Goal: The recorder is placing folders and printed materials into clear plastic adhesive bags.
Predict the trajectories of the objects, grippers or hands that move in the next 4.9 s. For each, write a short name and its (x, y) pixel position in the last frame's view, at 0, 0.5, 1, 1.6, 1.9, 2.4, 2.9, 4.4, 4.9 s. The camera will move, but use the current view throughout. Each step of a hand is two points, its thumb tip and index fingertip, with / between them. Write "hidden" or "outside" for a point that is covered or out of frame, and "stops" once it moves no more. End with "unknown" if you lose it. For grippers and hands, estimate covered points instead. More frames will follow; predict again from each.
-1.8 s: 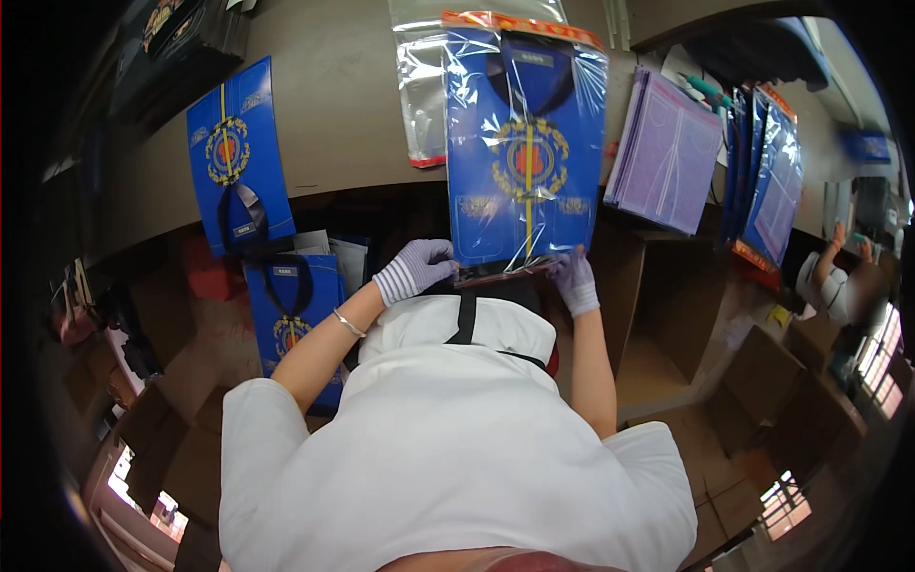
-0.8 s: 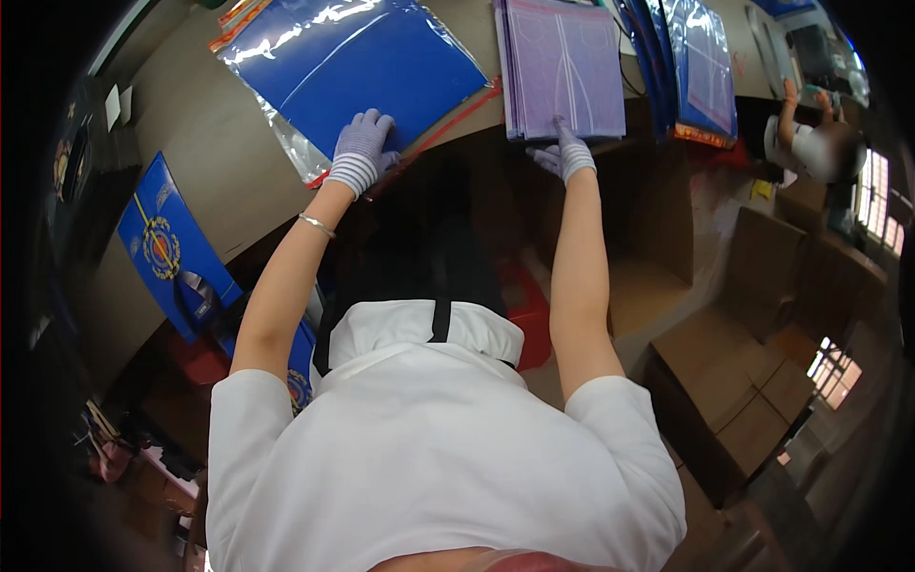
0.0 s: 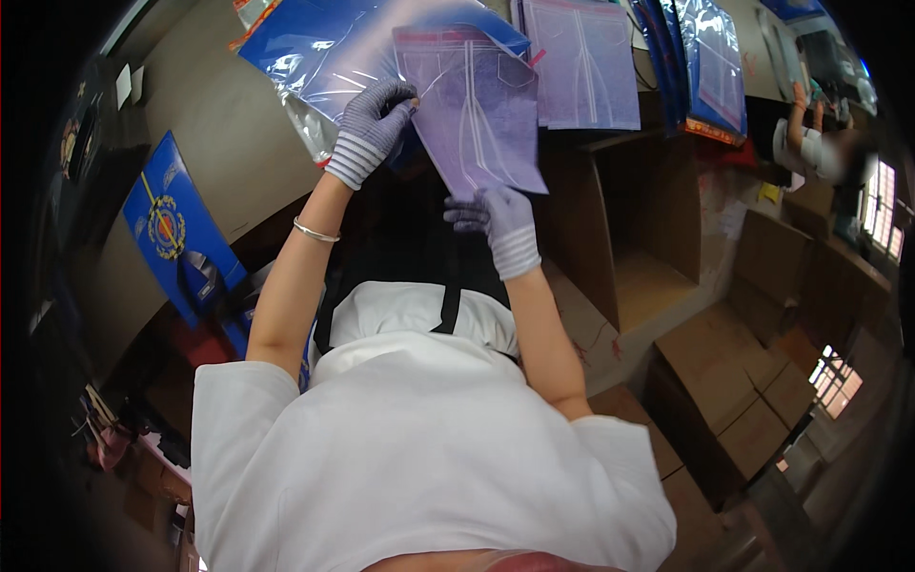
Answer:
blue shirt-print folder in clear bag: (375, 50) (359, 81) (370, 86) (360, 100) (354, 100) (336, 64) (689, 48) (704, 51) (704, 51)
purple trouser-print sheet: (469, 103) (402, 114) (379, 68) (379, 68) (379, 68) (356, 58) (685, 47) hidden hidden
blue shirt-print folder: (174, 233) (174, 233) (174, 233) (174, 233) (174, 233) (174, 233) (174, 233) (143, 169) (488, 98)
red adhesive backing strip: hidden hidden (412, 158) (452, 143) hidden hidden hidden hidden hidden
left hand: (412, 108)/(411, 99) (385, 139)/(387, 128) (325, 173)/(337, 178) (322, 188)/(330, 189) (312, 194)/(332, 190) (253, 180)/(282, 149) (246, 188)/(273, 163) (156, 225)/(147, 216) (401, 130)/(411, 113)
right hand: (485, 200)/(473, 211) (448, 176)/(439, 180) (418, 190)/(416, 180) (513, 143)/(517, 138) (586, 229)/(587, 216) (454, 74)/(450, 75) (773, 137)/(773, 127) (491, 149)/(479, 151) (580, 148)/(576, 140)

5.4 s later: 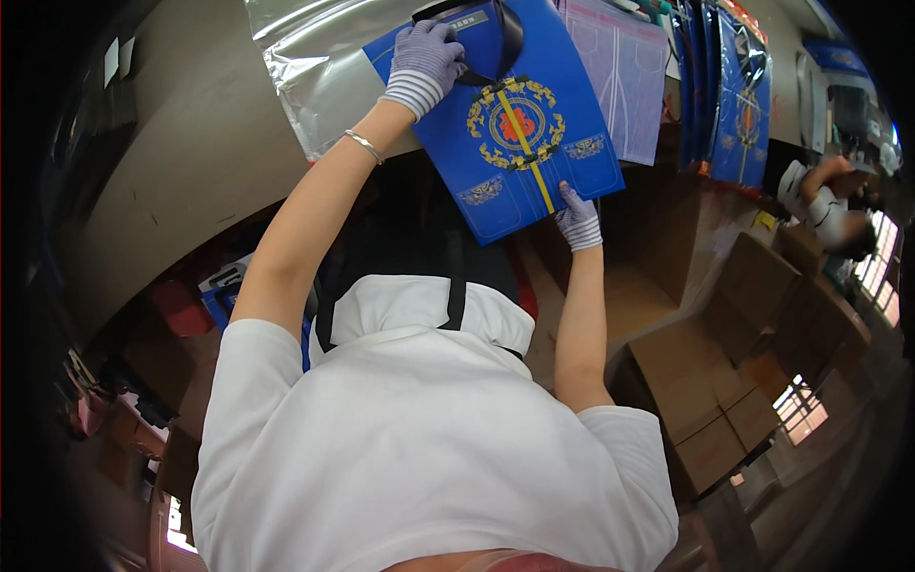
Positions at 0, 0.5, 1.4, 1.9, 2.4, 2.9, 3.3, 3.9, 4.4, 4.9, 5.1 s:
blue shirt-print folder: (503, 114) (539, 113) (573, 233) (484, 194) (483, 192) (438, 159) (429, 134) (432, 105) (481, 64) (361, 48) (386, 33)
clear adhesive plastic bag: (326, 64) (335, 51) (362, 57) (341, 46) (340, 54) (366, 40) (367, 30) (419, 81) (460, 47) (361, 48) (386, 33)
crumpled clear adhesive plastic bag: hidden hidden hidden hidden hidden hidden hidden hidden (269, 89) (435, 176) (496, 203)
left hand: (458, 64)/(456, 51) (366, 117)/(364, 109) (315, 55)/(323, 50) (349, 114)/(332, 90) (308, 149)/(305, 144) (323, 106)/(326, 105) (322, 99)/(315, 101) (375, 236)/(374, 236) (397, 297)/(403, 292) (401, 139)/(397, 130) (433, 131)/(424, 99)
right hand: (563, 183)/(566, 167) (595, 205)/(602, 193) (630, 333)/(634, 318) (577, 255)/(570, 238) (559, 265)/(554, 242) (514, 234)/(512, 247) (491, 18)/(499, 17) (521, 191)/(520, 190) (577, 226)/(580, 188) (564, 163)/(557, 177) (581, 190)/(578, 201)

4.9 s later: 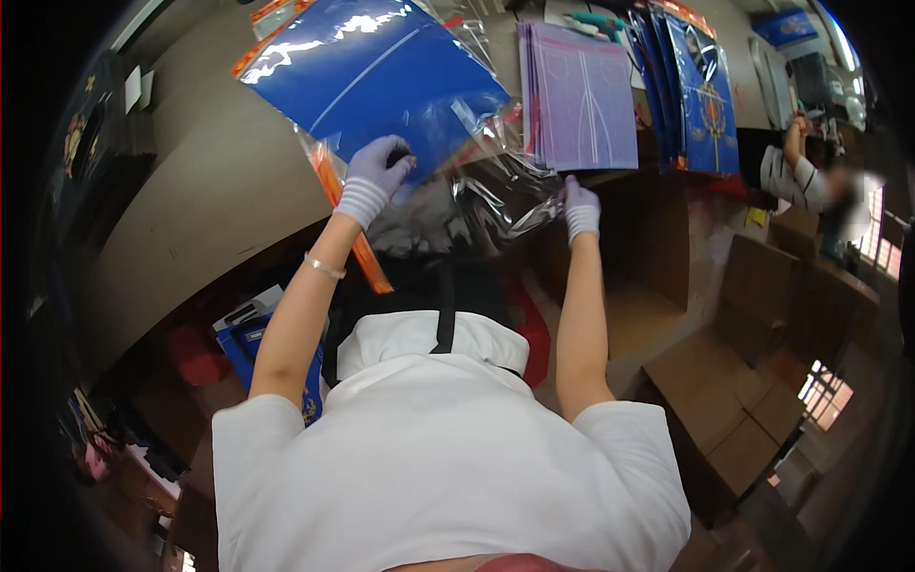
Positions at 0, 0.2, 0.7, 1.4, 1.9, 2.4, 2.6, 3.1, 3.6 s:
blue shirt-print folder: (375, 83) (393, 71) (381, 83) (376, 84) (370, 92) (377, 125) (378, 123) (382, 127) (369, 128)
clear adhesive plastic bag: (375, 83) (393, 71) (381, 83) (376, 84) (377, 96) (377, 125) (378, 123) (382, 127) (369, 128)
crumpled clear adhesive plastic bag: (443, 200) (502, 216) (319, 173) (232, 137) stops
purple trouser-print sheet: (583, 100) (583, 100) (583, 100) (613, 171) (469, 169) (385, 85) stops
red adhesive backing strip: hidden hidden hidden hidden hidden hidden hidden (429, 174) (669, 206)
left hand: (413, 162)/(408, 155) (440, 158)/(429, 129) (225, 133)/(227, 130) (419, 144)/(409, 128) (412, 143)/(418, 134) (389, 167)/(392, 158) (369, 161)/(370, 155) (340, 219)/(353, 218) (323, 222)/(339, 224)
right hand: (558, 180)/(554, 195) (577, 204)/(576, 215) (597, 184)/(582, 190) (609, 242)/(603, 239) (464, 234)/(463, 242) (404, 165)/(404, 155) (403, 163)/(404, 158) (362, 227)/(356, 219) (647, 242)/(653, 232)

